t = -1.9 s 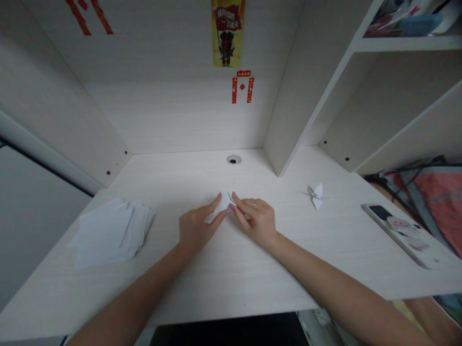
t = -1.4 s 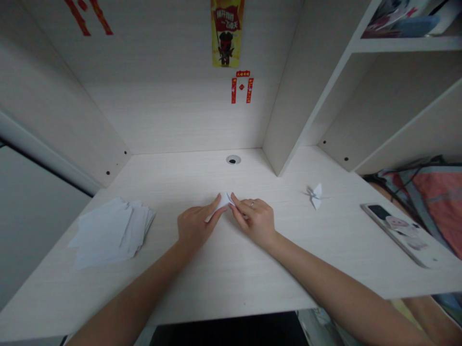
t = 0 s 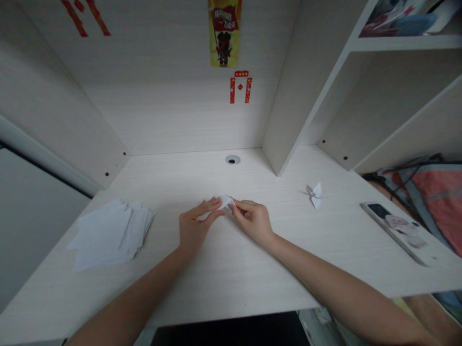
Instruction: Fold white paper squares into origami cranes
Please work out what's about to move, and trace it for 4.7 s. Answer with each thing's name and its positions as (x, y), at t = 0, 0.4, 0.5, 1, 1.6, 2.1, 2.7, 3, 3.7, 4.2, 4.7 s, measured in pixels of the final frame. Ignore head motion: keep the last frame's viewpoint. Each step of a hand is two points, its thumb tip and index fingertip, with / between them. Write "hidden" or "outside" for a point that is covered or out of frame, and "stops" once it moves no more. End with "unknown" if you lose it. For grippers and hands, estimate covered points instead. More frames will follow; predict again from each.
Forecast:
left hand: (224, 212)/(222, 205) (228, 216)/(216, 190) (228, 215)/(217, 190) (224, 210)/(224, 200) (224, 210)/(225, 199) (227, 212)/(227, 203) (224, 208)/(224, 205) (223, 209)/(221, 207) (224, 210)/(222, 209) (221, 207)/(219, 200) (224, 207)/(225, 202)
right hand: (232, 207)/(227, 202) (231, 206)/(225, 207) (231, 205)/(226, 206) (230, 216)/(232, 189) (231, 213)/(225, 204) (232, 209)/(229, 206) (232, 207)/(228, 204) (231, 210)/(230, 206) (232, 208)/(230, 206) (231, 205)/(231, 201) (231, 208)/(229, 202)

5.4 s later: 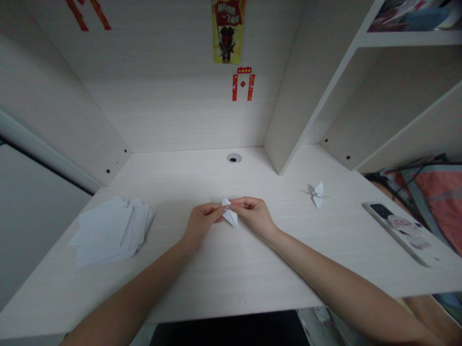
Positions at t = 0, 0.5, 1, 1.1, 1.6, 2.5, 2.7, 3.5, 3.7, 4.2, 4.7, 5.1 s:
left hand: (228, 208)/(230, 212) (224, 204)/(226, 207) (223, 204)/(224, 206) (221, 203)/(222, 204) (219, 201)/(221, 202) (219, 202)/(220, 201) (220, 201)/(222, 202) (218, 200)/(220, 203) (216, 200)/(218, 204) (218, 200)/(221, 205) (224, 206)/(226, 211) (218, 200)/(220, 204)
right hand: (230, 207)/(229, 204) (229, 209)/(227, 201) (225, 213)/(226, 219) (225, 214)/(226, 220) (225, 215)/(228, 221) (227, 214)/(229, 220) (226, 215)/(230, 222) (225, 215)/(231, 224) (224, 216)/(226, 222) (224, 217)/(226, 222) (225, 216)/(224, 219) (224, 219)/(223, 225)

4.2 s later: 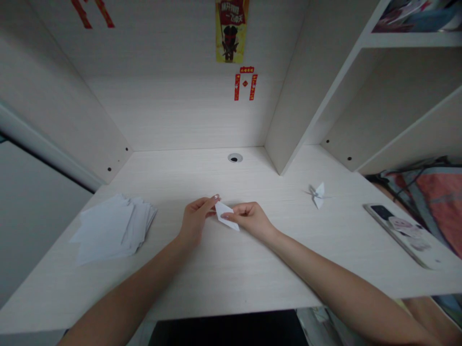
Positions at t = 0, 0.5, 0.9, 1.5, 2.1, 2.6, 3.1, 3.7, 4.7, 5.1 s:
partly folded white paper crane: (225, 214) (228, 214) (222, 209) (220, 208) (226, 198) (226, 202) (227, 204) (227, 202) stops
left hand: (219, 199)/(221, 204) (225, 205)/(227, 211) (219, 199)/(221, 203) (215, 197)/(220, 199) (224, 203)/(229, 201) (225, 202)/(229, 204) (226, 204)/(231, 206) (224, 202)/(228, 202) (219, 199)/(221, 193) (226, 205)/(226, 194)
right hand: (225, 216)/(226, 222) (226, 215)/(225, 218) (224, 218)/(223, 224) (225, 217)/(223, 221) (229, 217)/(223, 198) (231, 215)/(226, 202) (234, 213)/(229, 205) (230, 211)/(230, 206) (233, 210)/(231, 200) (235, 205)/(232, 199)

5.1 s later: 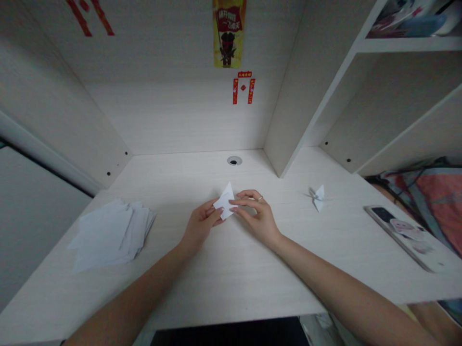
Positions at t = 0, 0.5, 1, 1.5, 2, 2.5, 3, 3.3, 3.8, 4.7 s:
partly folded white paper crane: (226, 203) (227, 201) (229, 203) (229, 201) (227, 201) (229, 203) (232, 206) (231, 207) (234, 211) (231, 207)
left hand: (226, 209)/(226, 198) (225, 209)/(223, 196) (226, 212)/(222, 194) (227, 214)/(224, 195) (226, 213)/(223, 193) (231, 216)/(226, 197) (231, 219)/(228, 199) (233, 220)/(222, 194) (235, 225)/(230, 200) (226, 217)/(226, 195)
right hand: (235, 208)/(232, 203) (236, 219)/(227, 213) (235, 219)/(227, 214) (239, 213)/(230, 211) (240, 209)/(234, 207) (240, 213)/(232, 203) (241, 210)/(233, 194) (238, 211)/(233, 197) (235, 213)/(233, 197) (237, 214)/(231, 192)

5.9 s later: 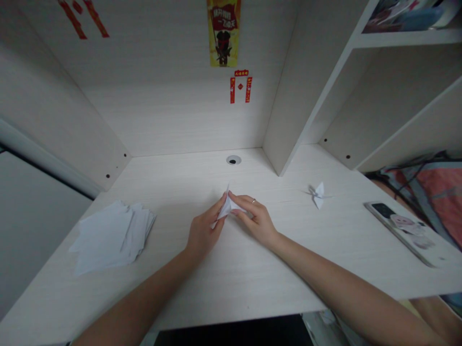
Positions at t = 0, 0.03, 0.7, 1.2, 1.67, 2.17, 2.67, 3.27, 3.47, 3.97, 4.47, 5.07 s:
right hand: (234, 212)/(229, 194) (234, 212)/(229, 195) (236, 210)/(231, 198) (238, 212)/(229, 202) (237, 213)/(230, 200) (238, 212)/(231, 200) (234, 219)/(232, 195) (230, 215)/(228, 204) (228, 217)/(227, 203) (232, 212)/(230, 204) (237, 207)/(233, 202) (238, 207)/(235, 200)

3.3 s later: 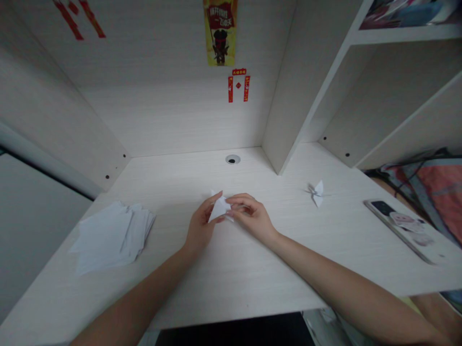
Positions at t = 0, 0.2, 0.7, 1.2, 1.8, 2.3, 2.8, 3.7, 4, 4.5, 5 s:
partly folded white paper crane: (219, 207) (221, 208) (224, 208) (228, 202) (229, 200) (230, 200) (226, 198) (223, 207) (224, 208) stops
left hand: (226, 216)/(223, 194) (224, 216)/(223, 195) (231, 220)/(227, 196) (225, 215)/(226, 200) (223, 214)/(224, 198) (225, 216)/(226, 201) (219, 211)/(219, 197) (223, 212)/(225, 203) stops
right hand: (229, 214)/(227, 204) (228, 217)/(226, 202) (231, 212)/(229, 203) (236, 206)/(232, 201) (237, 206)/(234, 200) (238, 208)/(233, 200) (234, 211)/(232, 192) (229, 218)/(224, 198) (231, 218)/(225, 203) (231, 212)/(228, 205) (232, 211)/(230, 205)

